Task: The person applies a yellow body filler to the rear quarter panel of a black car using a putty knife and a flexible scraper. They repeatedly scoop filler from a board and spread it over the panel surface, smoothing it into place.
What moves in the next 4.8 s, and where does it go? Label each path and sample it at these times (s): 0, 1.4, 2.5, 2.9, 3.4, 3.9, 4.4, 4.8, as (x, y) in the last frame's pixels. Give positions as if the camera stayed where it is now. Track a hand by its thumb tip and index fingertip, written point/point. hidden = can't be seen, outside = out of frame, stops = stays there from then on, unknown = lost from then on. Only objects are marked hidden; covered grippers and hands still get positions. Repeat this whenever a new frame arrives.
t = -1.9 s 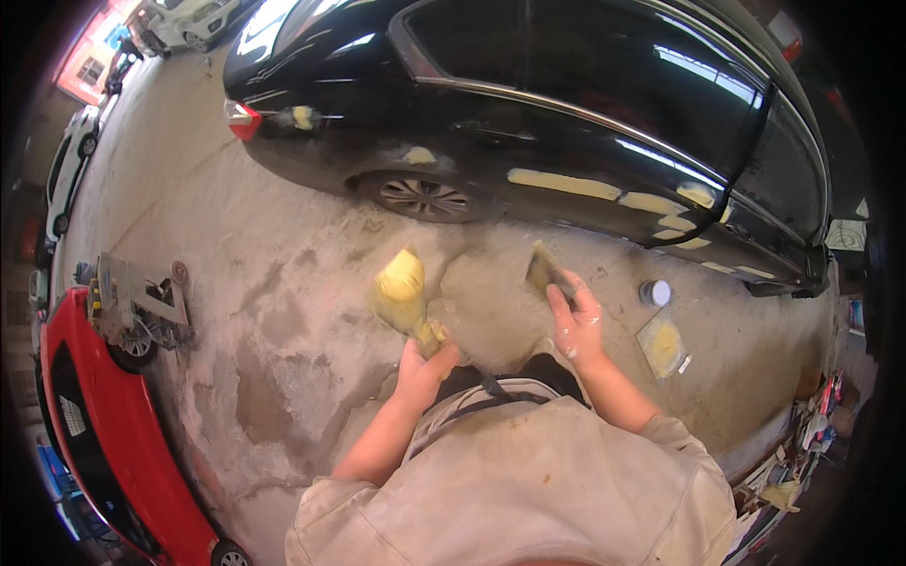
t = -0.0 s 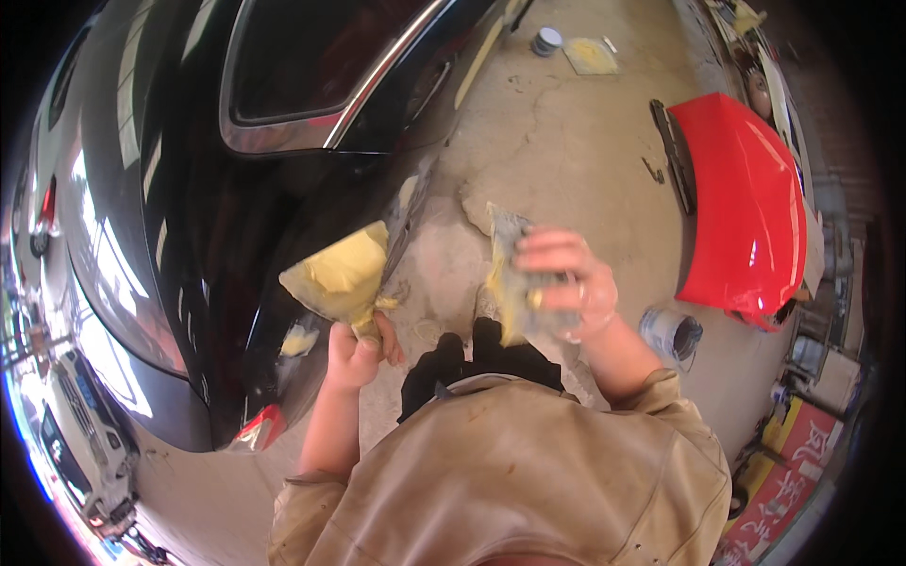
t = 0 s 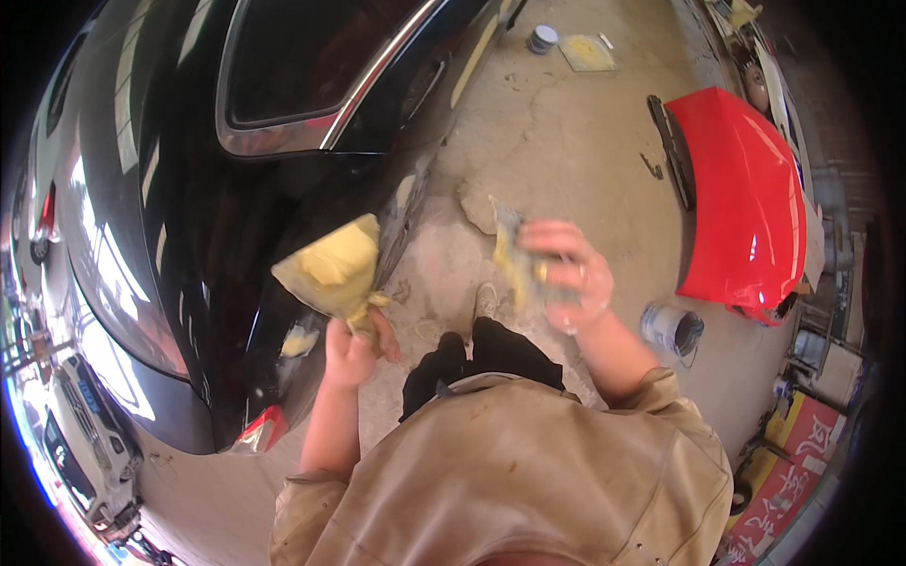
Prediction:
putty knife with yellow filler: (337, 275) hidden hidden (220, 194) (276, 208) (324, 221) (366, 233) (434, 262)
flat gray flexible scraper: (521, 258) (411, 197) (417, 193) (409, 198) (407, 199) (418, 201) (487, 210) (497, 249)
left hand: (360, 324)/(376, 325) (250, 264)/(242, 250) (266, 263)/(264, 235) (243, 271)/(236, 232) (288, 234)/(302, 199) (280, 236)/(285, 211) (360, 247)/(372, 248) (425, 289)/(433, 284)
right hand: (540, 274)/(522, 267) (408, 214)/(401, 212) (415, 210)/(410, 204) (409, 218)/(404, 214) (405, 215)/(401, 212) (418, 218)/(412, 212) (486, 226)/(485, 207) (501, 258)/(491, 237)

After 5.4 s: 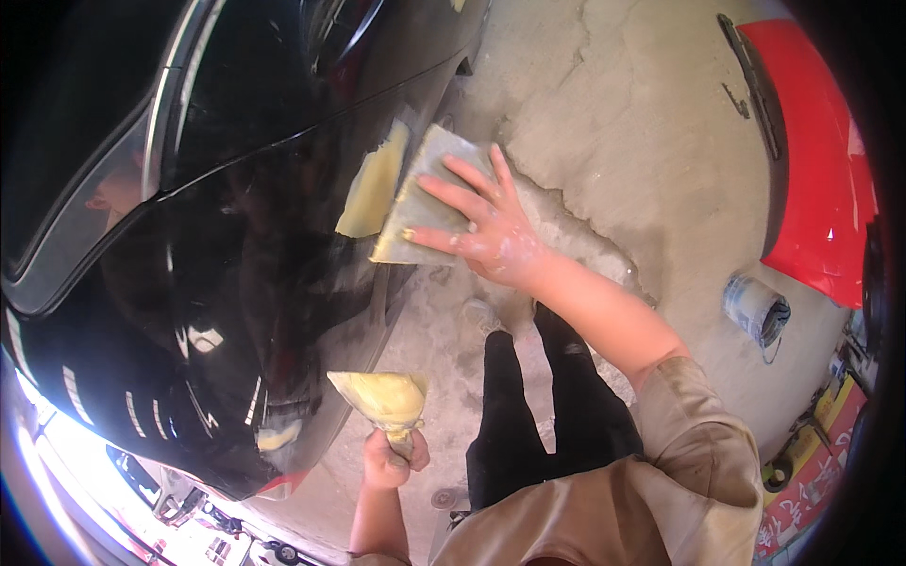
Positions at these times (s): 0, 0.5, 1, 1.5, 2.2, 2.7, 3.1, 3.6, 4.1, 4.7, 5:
putty knife with yellow filler: (386, 402) (403, 391) (405, 387) (397, 382) (389, 323) (404, 384) (430, 380) (430, 372) stops
flat gray flexible scraper: (433, 198) (387, 187) (389, 195) (416, 216) (435, 330) (390, 193) (406, 190) (399, 162) (424, 175) (384, 185) (393, 187)
left hand: (393, 467)/(413, 417) (411, 449)/(432, 408) (410, 442)/(432, 403) (401, 413)/(425, 404) (403, 377)/(428, 367) (407, 428)/(436, 400) (432, 412)/(456, 404) (431, 412)/(455, 393) (437, 410)/(455, 384) stops
right hand: (460, 239)/(418, 244) (402, 220)/(367, 223) (407, 224)/(379, 224) (427, 239)/(403, 233) (457, 368)/(419, 355) (405, 230)/(376, 233) (416, 214)/(392, 221) (417, 190)/(392, 194) (427, 199)/(407, 194) (386, 221)/(366, 222) (398, 217)/(380, 219)

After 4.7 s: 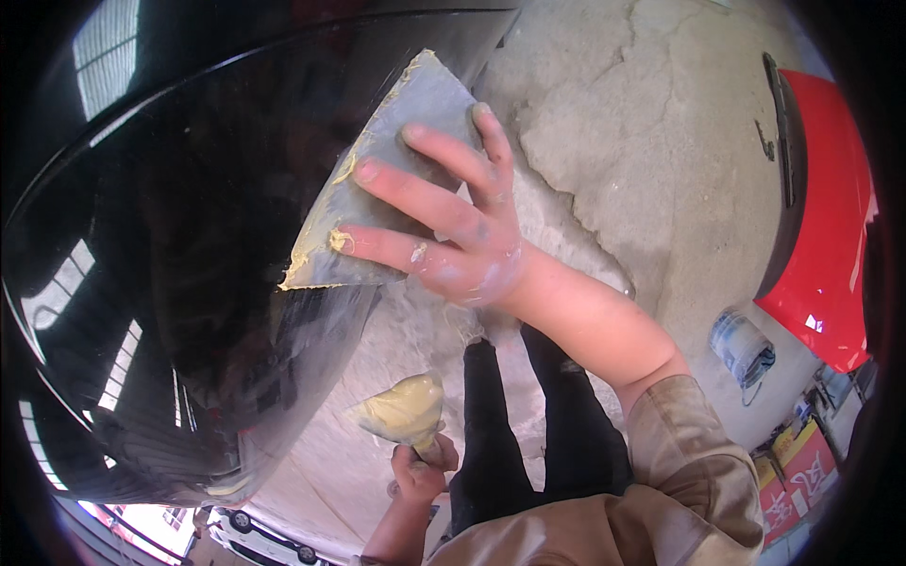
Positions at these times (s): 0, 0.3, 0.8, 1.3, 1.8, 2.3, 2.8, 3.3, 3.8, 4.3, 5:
putty knife with yellow filler: (405, 412) (407, 410) (410, 411) (410, 419) (413, 418) (417, 418) (413, 411) (412, 411) (410, 428) (407, 426) (466, 404)
flat gray flexible scraper: (385, 181) (398, 184) (422, 198) (378, 212) (401, 194) (471, 181) (418, 144) (419, 169) (465, 194) (406, 144) (507, 194)
left hand: (416, 471)/(434, 423) (414, 467)/(433, 421) (417, 467)/(435, 424) (418, 473)/(440, 442) (417, 467)/(444, 453) (427, 478)/(445, 430) (426, 470)/(442, 418) (427, 474)/(439, 424) (425, 474)/(447, 455) (426, 492)/(439, 438) (479, 466)/(482, 460)
right hand: (379, 238)/(349, 245) (398, 231)/(371, 236) (429, 231)/(398, 233) (382, 274)/(351, 286) (402, 246)/(371, 253) (469, 223)/(446, 220) (410, 194)/(382, 191) (423, 209)/(389, 202) (468, 225)/(432, 217) (419, 187)/(375, 190) (530, 227)/(509, 209)

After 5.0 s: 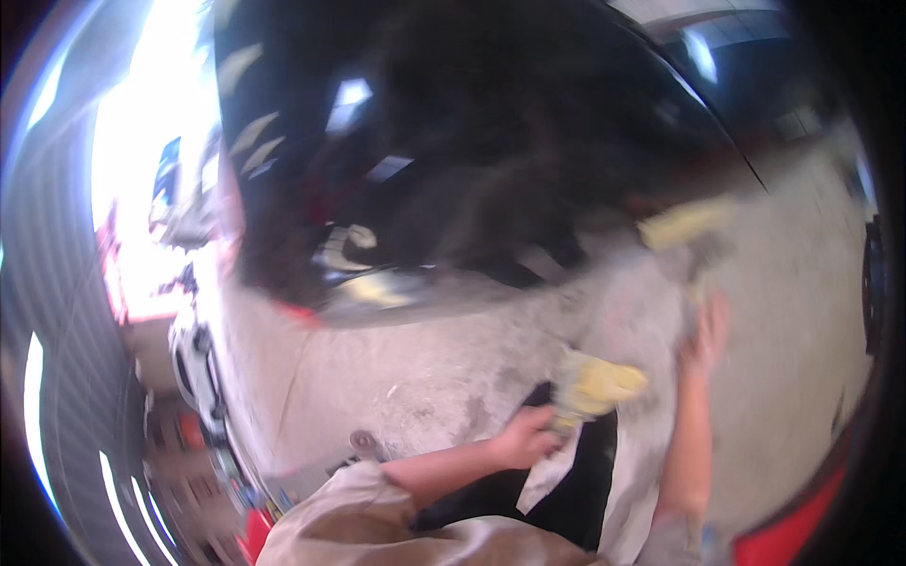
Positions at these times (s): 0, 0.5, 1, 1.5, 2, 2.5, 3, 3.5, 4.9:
putty knife with yellow filler: (592, 388) (567, 426) (378, 489) (407, 545) (317, 422) (385, 406) (393, 395) (397, 388) (398, 389)
flat gray flexible scraper: (698, 290) (716, 456) outside outside (611, 455) (740, 212) (710, 207) (680, 216) (621, 244)
left hand: (559, 438)/(564, 436) (507, 489)/(525, 469) (331, 499)/(375, 510) (348, 531)/(376, 535) (296, 447)/(343, 467) (354, 430)/(385, 443) (367, 421)/(390, 436) (369, 419)/(397, 426) (372, 414)/(401, 425)
right hand: (693, 320)/(695, 298) (704, 470)/(730, 442) outside outside (593, 475)/(613, 445) (726, 249)/(748, 214) (692, 241)/(715, 207) (660, 253)/(687, 214) (600, 278)/(612, 243)

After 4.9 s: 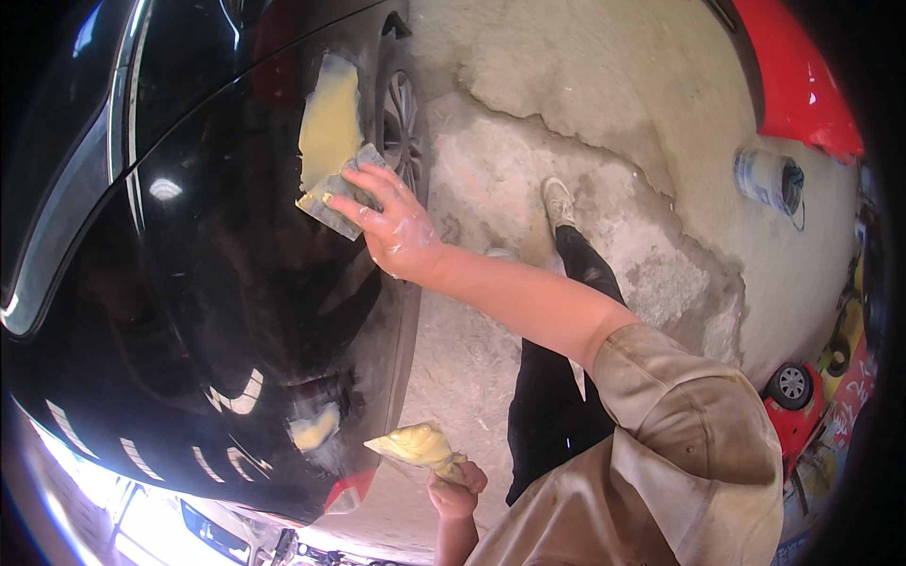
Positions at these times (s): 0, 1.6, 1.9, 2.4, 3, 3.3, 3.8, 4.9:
putty knife with yellow filler: (419, 449) (406, 417) (407, 417) (403, 431) (514, 513) (531, 547) outside (428, 516)
flat gray flexible scraper: (344, 192) (360, 96) (356, 140) (360, 212) (597, 539) outside outside (364, 481)
left hand: (427, 484)/(462, 459) (405, 466)/(453, 423) (408, 467)/(453, 420) (411, 480)/(456, 434) (488, 545)/(525, 522) outside/(553, 549) outside (474, 526)/(463, 532)
right hand: (376, 221)/(333, 204) (387, 118)/(359, 85) (389, 166)/(359, 129) (395, 236)/(360, 204) (616, 524)/(569, 555) (640, 563)/outside outside (408, 477)/(365, 494)

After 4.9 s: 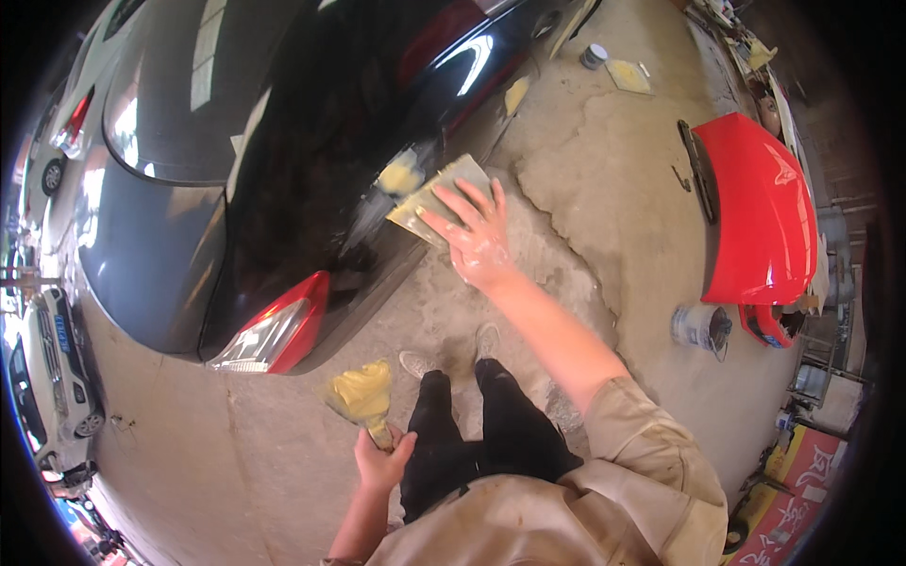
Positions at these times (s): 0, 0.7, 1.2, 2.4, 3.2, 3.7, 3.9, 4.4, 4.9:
putty knife with yellow filler: (362, 396) (397, 389) (400, 382) (395, 367) (414, 317) (327, 343) (342, 360) (352, 357) (366, 355)
flat gray flexible scraper: (440, 201) (408, 189) (423, 202) (425, 186) (462, 251) (424, 229) (408, 166) (407, 181) (439, 197)
left hand: (410, 435)/(392, 439) (442, 411)/(424, 409) (443, 404)/(428, 405) (435, 386)/(421, 385) (402, 344)/(419, 357) (321, 359)/(357, 376) (342, 379)/(366, 380) (348, 376)/(370, 378) (362, 372)/(386, 372)
right hand: (460, 235)/(424, 218) (423, 206)/(396, 202) (426, 222)/(412, 218) (422, 205)/(408, 198) (462, 272)/(443, 246) (456, 248)/(419, 237) (431, 194)/(397, 179) (428, 202)/(393, 200) (454, 215)/(427, 214)

